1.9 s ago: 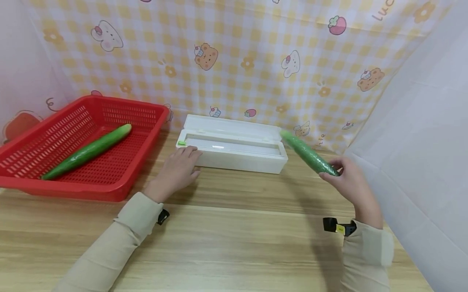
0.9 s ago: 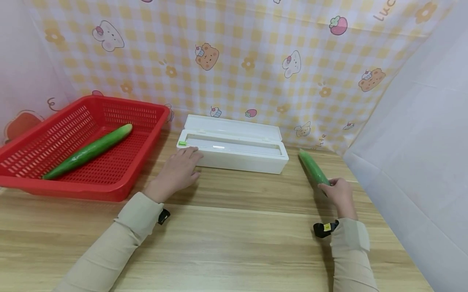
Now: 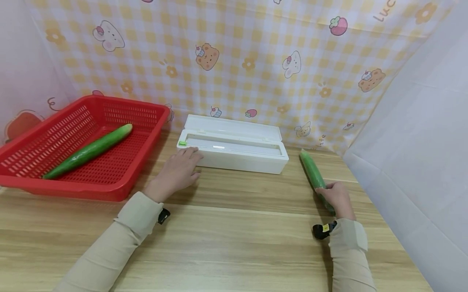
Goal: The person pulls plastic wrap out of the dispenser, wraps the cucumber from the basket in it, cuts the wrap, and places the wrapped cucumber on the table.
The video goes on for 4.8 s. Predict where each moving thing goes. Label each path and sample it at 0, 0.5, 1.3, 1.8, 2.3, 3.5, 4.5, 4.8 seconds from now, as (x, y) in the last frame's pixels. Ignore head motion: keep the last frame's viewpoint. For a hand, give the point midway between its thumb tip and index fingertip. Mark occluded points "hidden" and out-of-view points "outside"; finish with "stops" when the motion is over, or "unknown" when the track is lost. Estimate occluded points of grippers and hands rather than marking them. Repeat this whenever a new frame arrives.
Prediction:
left hand: (198, 165) (198, 165) (199, 164) (199, 163) (197, 148) (197, 145) (197, 139) (199, 137)
right hand: (320, 191) (321, 185) (301, 167) (269, 163) (269, 154) (270, 155) (272, 150) (273, 147)

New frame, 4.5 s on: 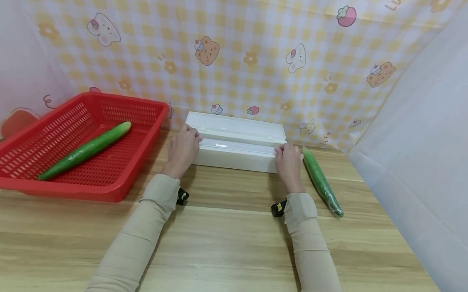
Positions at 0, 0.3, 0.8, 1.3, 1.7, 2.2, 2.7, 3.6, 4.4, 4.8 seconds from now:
clear plastic wrap sheet: (238, 146) (238, 146) (238, 145) (237, 145) (237, 143) (238, 141) (240, 137) (239, 128) (241, 122) (242, 120)
left hand: (197, 138) (198, 135) (198, 132) (194, 134) (194, 131) (195, 122) (194, 114) (191, 103) (189, 85) (188, 81)
right hand: (275, 149) (276, 145) (277, 144) (275, 147) (277, 143) (282, 138) (289, 131) (294, 117) (302, 104) (307, 102)

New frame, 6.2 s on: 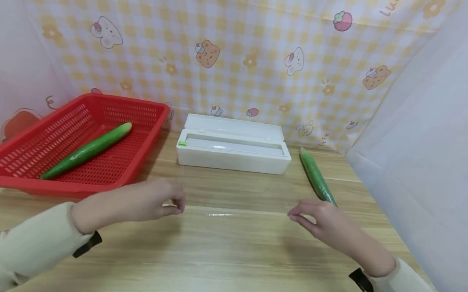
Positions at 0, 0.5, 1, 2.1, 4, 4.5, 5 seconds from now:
left hand: (177, 216) (175, 226) (174, 229) (164, 171) unknown
right hand: (288, 220) (277, 232) (278, 241) (178, 208) (117, 202) (119, 203) (126, 207)

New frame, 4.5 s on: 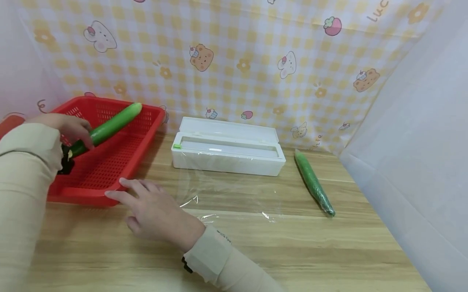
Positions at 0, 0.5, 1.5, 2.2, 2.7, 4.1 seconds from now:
right hand: (112, 206) (119, 211) (259, 213) (271, 224) (272, 223) (265, 200)

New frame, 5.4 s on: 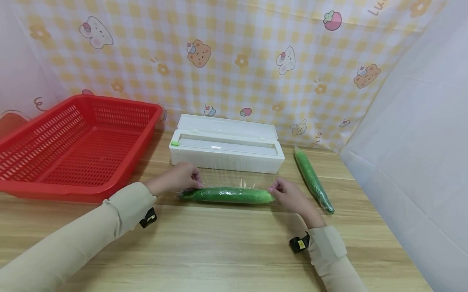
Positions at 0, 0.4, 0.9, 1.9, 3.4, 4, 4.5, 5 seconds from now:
green cucumber with pale tip: (227, 195) (226, 195) (226, 193) (230, 192) (226, 179) (227, 176) (222, 177) (220, 181)
clear plastic wrap sheet: (229, 178) (229, 177) (229, 176) (229, 175) (228, 168) (228, 167) (226, 168) (233, 168)
left hand: (198, 188) (199, 188) (199, 187) (212, 195) (200, 178) (197, 175) (195, 175) (173, 143)
right hand: (269, 192) (265, 189) (253, 193) (252, 193) (253, 184) (253, 179) (252, 180) (218, 165)

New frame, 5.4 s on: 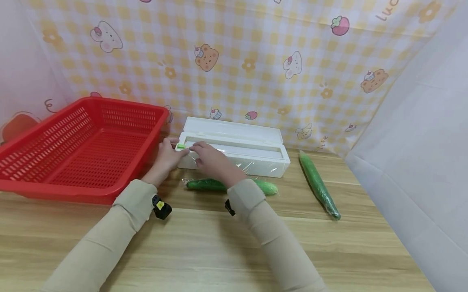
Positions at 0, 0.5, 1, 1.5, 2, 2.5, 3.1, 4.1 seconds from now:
right hand: (190, 154) (177, 154) (178, 155) (182, 154) (196, 156) (221, 157) (234, 159) (266, 163)

